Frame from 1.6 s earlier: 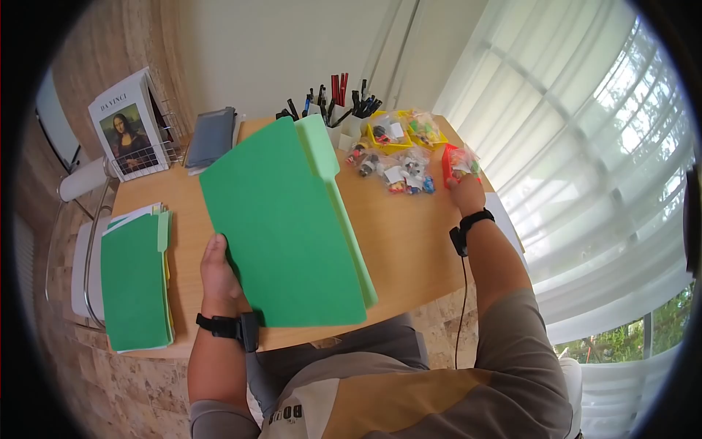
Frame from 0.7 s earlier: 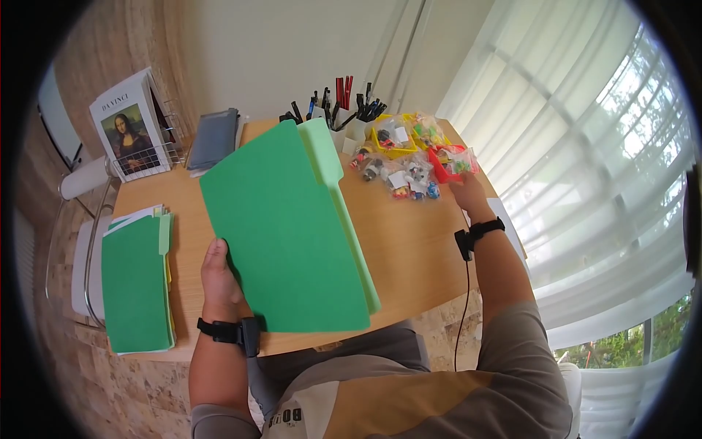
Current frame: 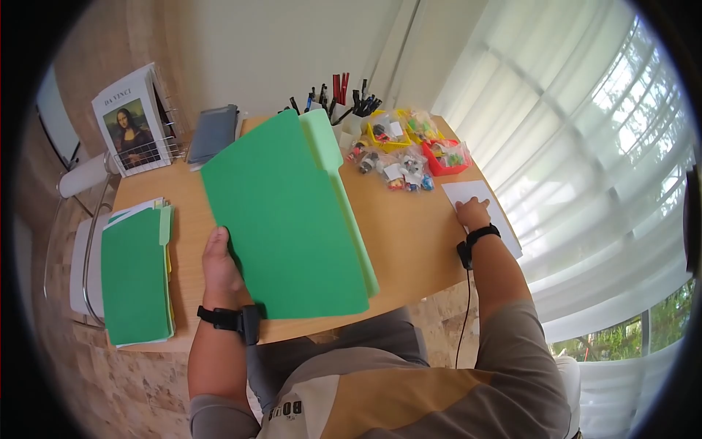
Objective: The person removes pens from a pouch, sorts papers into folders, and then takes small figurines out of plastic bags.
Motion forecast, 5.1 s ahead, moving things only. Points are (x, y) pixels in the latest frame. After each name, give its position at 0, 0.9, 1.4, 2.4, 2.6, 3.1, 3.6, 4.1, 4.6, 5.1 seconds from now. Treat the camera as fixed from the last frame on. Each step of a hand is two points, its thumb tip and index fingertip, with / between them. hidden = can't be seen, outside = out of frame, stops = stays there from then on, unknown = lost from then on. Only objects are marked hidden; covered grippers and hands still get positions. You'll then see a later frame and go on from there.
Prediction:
green folder: (288, 219) (305, 205) (177, 213) (237, 235) stops
green folder: (135, 277) (135, 277) (135, 277) (135, 277) (135, 277) (130, 242) (233, 239) (242, 246) (268, 235) (257, 243)
bunch of black pens: hidden hidden (302, 216) (302, 216) (302, 216) (302, 216) (302, 212) (316, 201) (309, 201) (309, 201)
left hand: (220, 229)/(233, 222) (262, 245)/(265, 229) (152, 272)/(148, 255) (210, 308)/(189, 279) (176, 325)/(150, 308) (149, 327)/(144, 321) (248, 318)/(243, 319) (282, 319)/(273, 325) (324, 309)/(296, 274) (294, 320)/(267, 285)
right hand: (457, 203)/(473, 201) (376, 226)/(367, 213) (364, 272)/(362, 263) (368, 269)/(365, 264) (368, 268)/(365, 263) (371, 266)/(367, 262) (321, 273)/(315, 250) (298, 234)/(291, 230) (309, 227)/(295, 215) (307, 234)/(298, 210)

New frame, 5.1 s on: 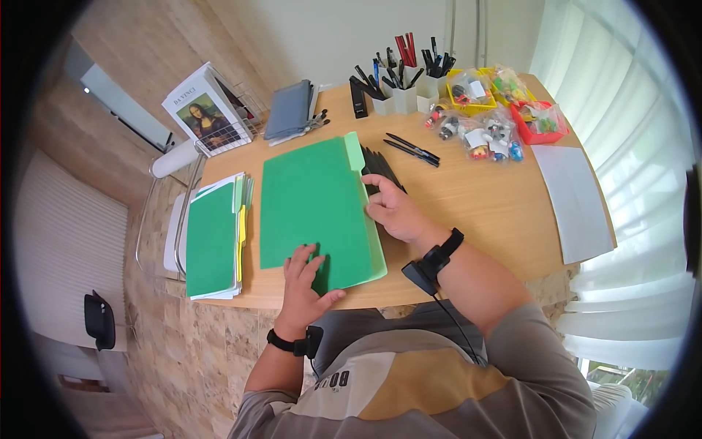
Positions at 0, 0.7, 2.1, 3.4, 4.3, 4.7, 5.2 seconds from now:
green folder: (317, 215) (317, 220) (293, 164) stops
green folder: (212, 239) (212, 239) (212, 239) (288, 234) (245, 255) (262, 252) (299, 209)
white paper sheets: hidden hidden (211, 187) (336, 249) (311, 240) (322, 220) (339, 232)
left hand: (344, 293)/(321, 257) (298, 270)/(295, 258) (247, 271)/(230, 257) (273, 276)/(288, 280) (208, 295)/(222, 268) (253, 293)/(248, 290) (300, 280)/(287, 262)
right hand: (365, 207)/(360, 182) (359, 246)/(345, 216) (374, 225)/(372, 213) (355, 231)/(356, 214) (355, 244)/(351, 216) (364, 229)/(354, 199) (364, 230)/(354, 189)

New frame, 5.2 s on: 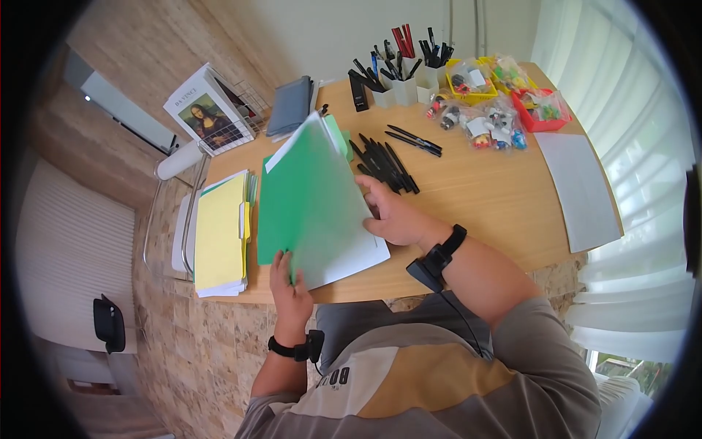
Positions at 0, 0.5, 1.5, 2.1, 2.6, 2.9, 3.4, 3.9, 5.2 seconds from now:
green folder: (302, 203) (198, 241) (284, 194) (306, 198) stops
white paper sheets: (342, 225) (306, 199) (358, 126) (556, 133) (586, 200) (587, 196) (578, 188) (578, 188) (549, 209)
left hand: (305, 274)/(291, 257) (249, 294)/(245, 273) (273, 257)/(277, 242) (272, 266)/(274, 250) (271, 264)/(272, 251) (274, 262)/(273, 250) (276, 258)/(274, 250) (276, 258)/(274, 250) (237, 276)/(219, 270)
right hand: (366, 222)/(356, 181) (359, 220)/(358, 177) (404, 156)/(400, 147) (596, 167)/(590, 155) (614, 214)/(614, 213) (617, 209)/(620, 201) (603, 214)/(618, 198) (604, 215)/(618, 209) (443, 218)/(442, 191)

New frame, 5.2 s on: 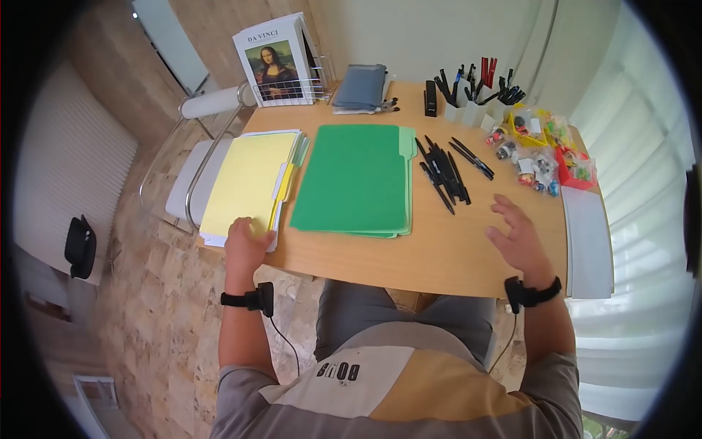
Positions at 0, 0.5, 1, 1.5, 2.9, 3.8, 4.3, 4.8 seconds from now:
yellow folder: (248, 184) (248, 184) (246, 186) (258, 212) (232, 168) (368, 168) (365, 160) (365, 160)
white paper sheets: hidden hidden hidden (317, 217) (360, 206) (602, 175) (587, 238) (586, 235)
left hand: (265, 232)/(245, 220) (269, 229)/(258, 237) (262, 226)/(258, 234) (233, 250)/(248, 245) (235, 240)/(244, 217) (322, 227)/(333, 205) (319, 230)/(330, 208) (291, 224)/(297, 206)
right hand: (494, 231)/(500, 208) (435, 250)/(435, 230) (449, 246)/(443, 233) (456, 237)/(449, 227) (387, 244)/(388, 218) (618, 241)/(619, 228) (609, 275)/(608, 269) (614, 255)/(620, 251)

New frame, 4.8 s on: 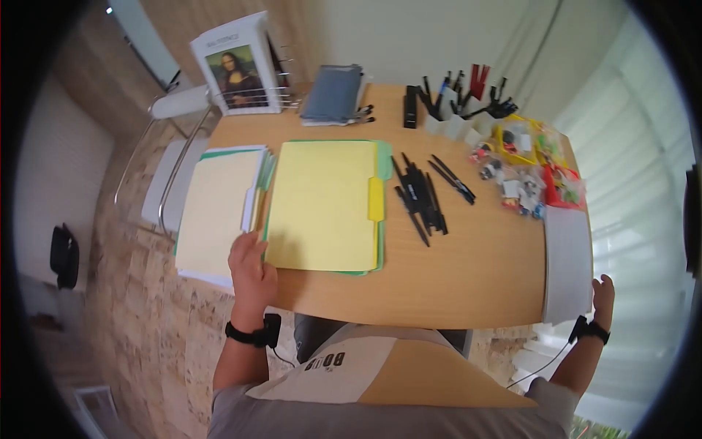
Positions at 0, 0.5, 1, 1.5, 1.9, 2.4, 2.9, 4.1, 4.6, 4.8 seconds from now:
manila folder: (217, 214) (215, 212) (212, 267) (205, 253) (204, 251) (184, 224) (191, 211) (324, 198) stops
white paper sheets: hidden (239, 244) (291, 224) (297, 213) (293, 210) (315, 205) (346, 232) (580, 275) (582, 272) (587, 276)
left hand: (259, 266)/(263, 247) (226, 255)/(223, 262) (167, 285)/(178, 280) (167, 304)/(166, 293) (243, 289)/(236, 275) (235, 311)/(219, 288) (223, 293)/(224, 280) (294, 273)/(304, 247) stops
right hand: (594, 281)/(602, 276) (517, 275)/(522, 256) (395, 294)/(392, 270) (353, 239)/(363, 209) (337, 231)/(345, 199) (344, 222)/(360, 190) (395, 241)/(399, 216) (604, 279)/(601, 273) (605, 289)/(609, 278) (614, 296)/(615, 283)

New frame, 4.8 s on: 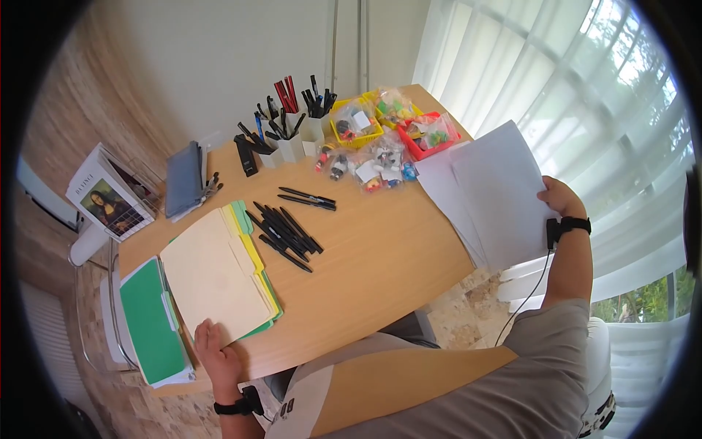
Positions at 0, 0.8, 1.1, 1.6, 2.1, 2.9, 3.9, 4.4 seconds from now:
white paper sheets: (499, 198) (477, 204) (475, 206) (471, 198) (467, 202) stops
white paper sheets: hidden hidden hidden hidden (171, 378) (170, 347) (192, 351) (192, 349)
left hand: (220, 350)/(216, 328) (220, 350)/(215, 330) (220, 350)/(215, 330) (219, 349)/(215, 331) (215, 352)/(208, 336) (174, 372)/(168, 367) (162, 387)/(155, 380) (160, 396)/(154, 387)
right hand: (541, 196)/(535, 183) (508, 192)/(510, 181) (521, 211)/(535, 205) (484, 229)/(508, 225) (464, 243)/(493, 228) (388, 276)/(390, 262) (391, 272)/(397, 252) (278, 332)/(271, 315)

